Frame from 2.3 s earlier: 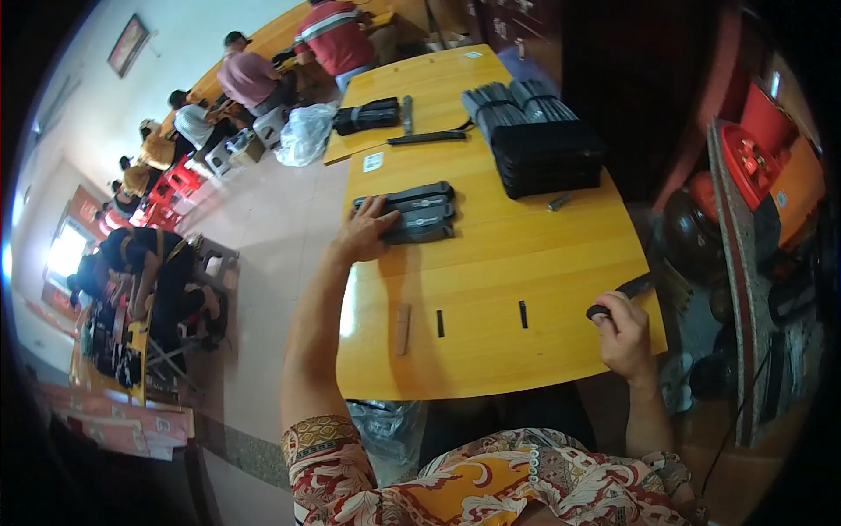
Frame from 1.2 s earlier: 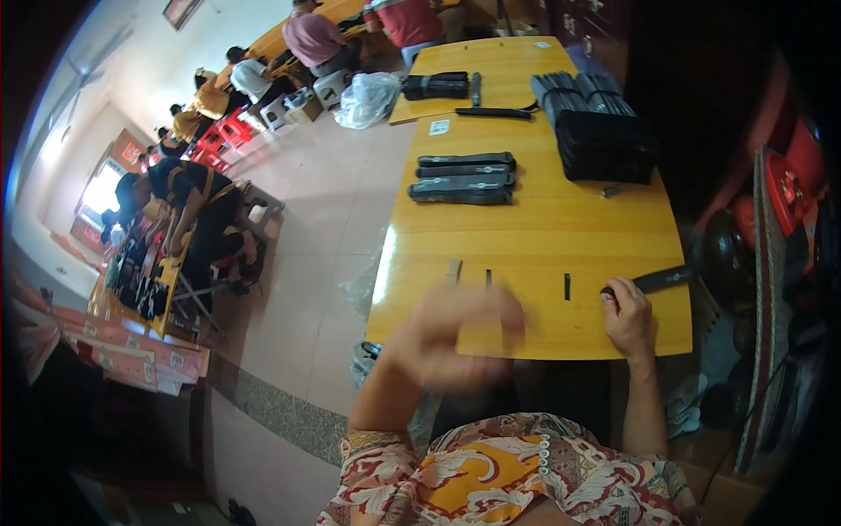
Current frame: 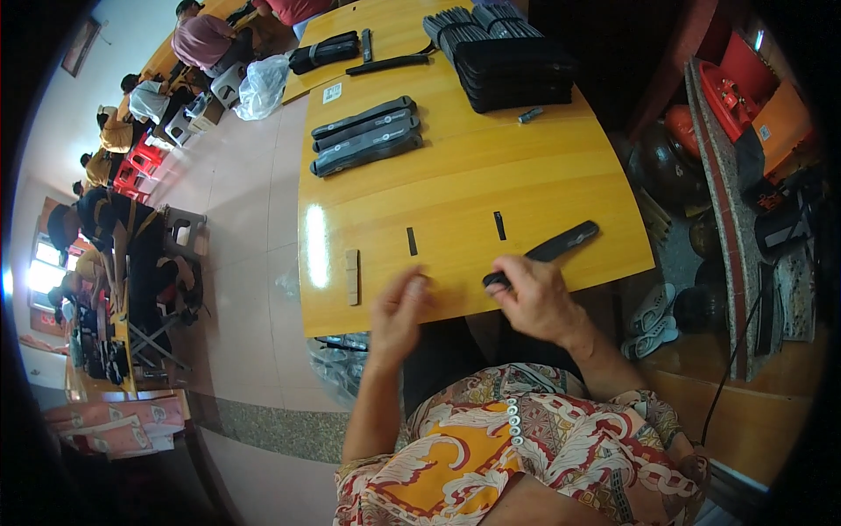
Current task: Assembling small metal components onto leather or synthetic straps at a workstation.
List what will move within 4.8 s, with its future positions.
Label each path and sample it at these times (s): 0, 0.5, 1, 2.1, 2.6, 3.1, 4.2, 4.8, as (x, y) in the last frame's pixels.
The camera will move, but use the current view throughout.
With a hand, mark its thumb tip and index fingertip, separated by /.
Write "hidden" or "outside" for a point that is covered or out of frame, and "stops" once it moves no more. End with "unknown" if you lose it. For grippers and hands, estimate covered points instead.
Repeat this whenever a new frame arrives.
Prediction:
bunch of black straps with white logo: (544, 252) (466, 276) (459, 283) (460, 283) (457, 277) (461, 266) (463, 259) (456, 260)
left hand: (413, 281)/(419, 269) (430, 317)/(459, 297) (420, 306)/(447, 297) (430, 306)/(456, 296) (432, 305)/(455, 290) (437, 302)/(457, 284) (454, 279)/(480, 284) (444, 282)/(474, 282)
right hand: (497, 288)/(500, 268) (486, 318)/(482, 285) (474, 331)/(463, 322) (471, 346)/(463, 334) (470, 345)/(463, 340) (469, 339)/(468, 334) (479, 342)/(487, 342) (475, 344)/(483, 347)

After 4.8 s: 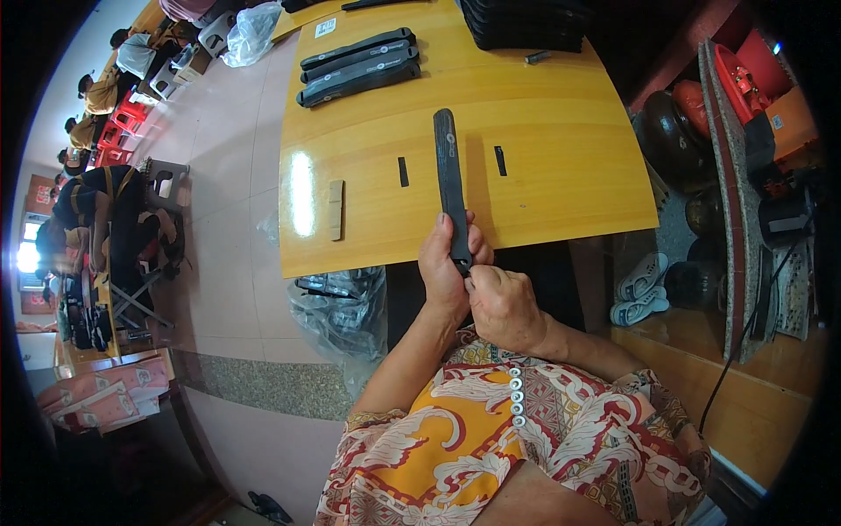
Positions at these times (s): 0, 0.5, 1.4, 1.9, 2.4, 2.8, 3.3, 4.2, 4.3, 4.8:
bunch of black straps with white logo: (452, 192) (471, 197) (475, 202) (468, 196) (463, 189) (471, 181) (480, 190) (515, 187) (457, 216) (366, 190)
black strap with white logo: hidden hidden hidden hidden hidden hidden hidden (603, 69) (619, 41) (507, 99)
left hand: (437, 215)/(470, 217) (446, 211)/(482, 217) (448, 240)/(457, 221) (460, 255)/(438, 216) (448, 242)/(447, 219) (450, 243)/(450, 221) (436, 248)/(438, 216) (463, 268)/(470, 218) (395, 282)/(409, 237) (347, 271)/(353, 236)
right hand: (469, 286)/(478, 289) (478, 281)/(486, 280) (476, 270)/(464, 254) (456, 241)/(447, 233) (454, 242)/(440, 230) (463, 188)/(463, 184) (455, 241)/(445, 228) (630, 20)/(629, 26) (682, 34)/(682, 39) (453, 92)/(455, 95)

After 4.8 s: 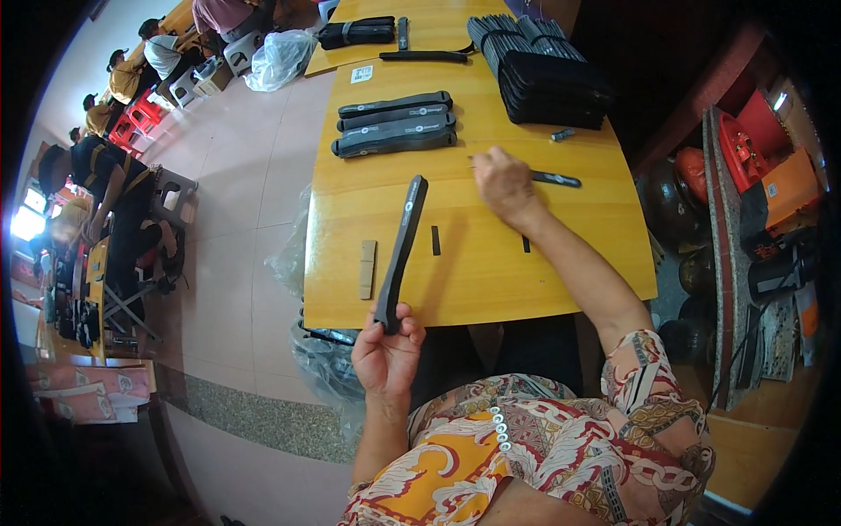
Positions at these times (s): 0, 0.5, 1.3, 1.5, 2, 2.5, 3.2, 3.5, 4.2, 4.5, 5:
bunch of black straps with white logo: (399, 254) (448, 267) (472, 278) (473, 278) (470, 279) (463, 278) (472, 274) (452, 275) (461, 278) (480, 289) (455, 290)
black strap with white logo: (532, 175) (492, 162) stops
small thin metal pick: hidden hidden (470, 337) (469, 338) (476, 343) (476, 342) (476, 351) (472, 356) (480, 348) (481, 350) hidden
left hand: (376, 329)/(382, 296) (415, 324)/(436, 293) (443, 306)/(463, 309) (444, 307)/(462, 308) (448, 311)/(466, 304) (453, 315)/(463, 303) (459, 297)/(483, 306) (442, 293)/(470, 302) (444, 294)/(479, 305) (462, 294)/(488, 311) (459, 340)/(444, 296)
right hand: (483, 163)/(484, 166) (484, 164)/(486, 161) (487, 339)/(482, 331) (487, 341)/(480, 329) (490, 345)/(485, 335) (490, 342)/(486, 336) (487, 361)/(493, 355) (477, 365)/(485, 363) (487, 356)/(499, 354) (493, 351)/(495, 340) (495, 351)/(483, 332)

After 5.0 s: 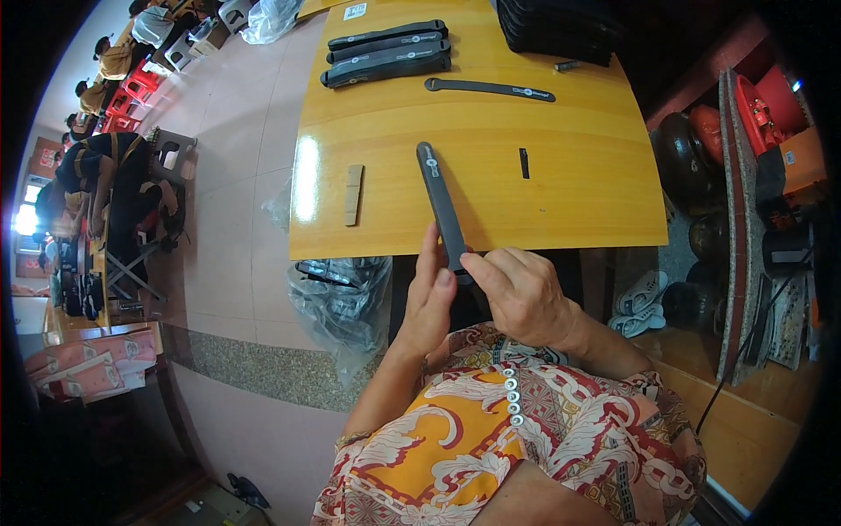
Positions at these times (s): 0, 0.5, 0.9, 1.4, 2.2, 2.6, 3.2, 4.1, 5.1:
bunch of black straps with white logo: (444, 213) (442, 215) (435, 216) (427, 210) (425, 211) (419, 221) (477, 235) (391, 226) (420, 211)
black strap with white logo: hidden hidden hidden hidden hidden hidden (486, 168) (492, 118) (486, 108)
small thin metal pick: hidden hidden hidden hidden hidden (456, 246) hidden hidden (451, 264)
left hand: (447, 268)/(434, 222) (480, 294)/(443, 239) (458, 288)/(423, 240) (442, 277)/(424, 237) (416, 281)/(419, 233) (413, 251)/(426, 221) (466, 267)/(484, 242) (380, 252)/(400, 240) (404, 231)/(423, 227)
right hand: (488, 283)/(473, 260) (475, 276)/(465, 263) (468, 280)/(451, 265) (439, 271)/(431, 245) (437, 257)/(436, 240) (453, 250)/(444, 219) (503, 126)/(511, 140) (456, 113)/(464, 113) (468, 271)/(460, 258)

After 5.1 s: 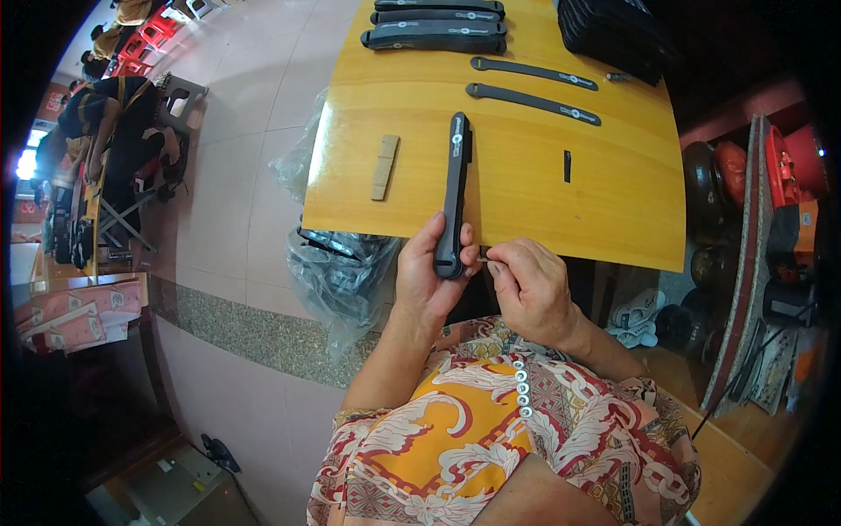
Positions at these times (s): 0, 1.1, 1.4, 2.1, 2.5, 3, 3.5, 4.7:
bunch of black straps with white logo: (455, 196) (466, 199) (473, 201) (471, 200) (463, 202) (445, 207) (443, 204) (450, 210)
small thin metal pick: (485, 259) (483, 272) (491, 277) (492, 283) (486, 284) (472, 287) (471, 287) (466, 282)
left hand: (434, 214)/(455, 213) (449, 214)/(470, 208) (458, 216)/(481, 215) (466, 224)/(485, 218) (460, 229)/(480, 222) (445, 232)/(464, 236) (441, 236)/(461, 231) (446, 237)/(462, 241)
right hand: (500, 268)/(497, 254) (501, 276)/(499, 265) (498, 282)/(504, 271) (497, 290)/(503, 292) (490, 295)/(495, 294) (479, 294)/(483, 292) (480, 288)/(484, 285) (486, 280)/(485, 281)

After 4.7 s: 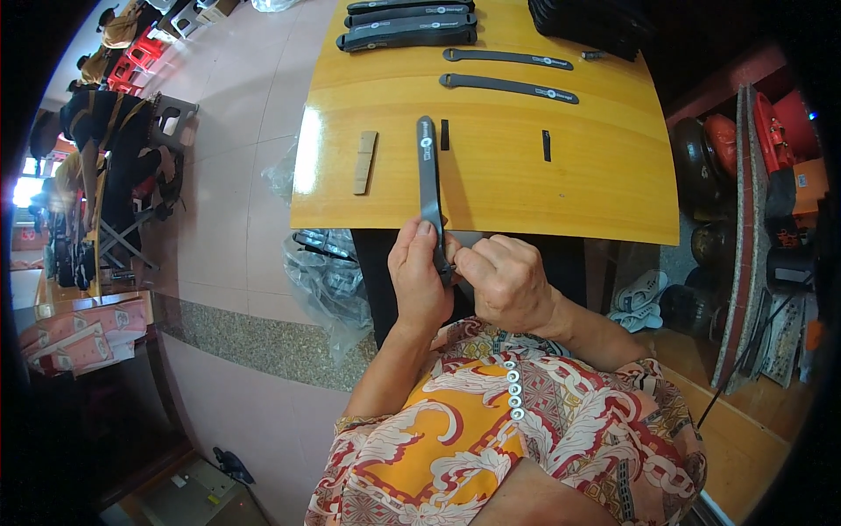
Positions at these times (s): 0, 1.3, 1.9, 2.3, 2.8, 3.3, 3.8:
bunch of black straps with white logo: (430, 197) (470, 212) (449, 206) (450, 202) (458, 197) (462, 195) (469, 200)
small thin metal pick: (451, 267) hidden hidden hidden (432, 255) hidden hidden
left hand: (427, 224)/(444, 227) (430, 254)/(457, 234) (458, 290)/(434, 238) (454, 272)/(433, 231) (447, 265)/(418, 224) (448, 266)/(429, 224) (445, 263)/(433, 224)
right hand: (471, 264)/(469, 264) (471, 291)/(461, 274) (466, 291)/(451, 275) (456, 272)/(445, 254) (454, 260)/(446, 240) (469, 263)/(446, 242) (465, 267)/(440, 244)

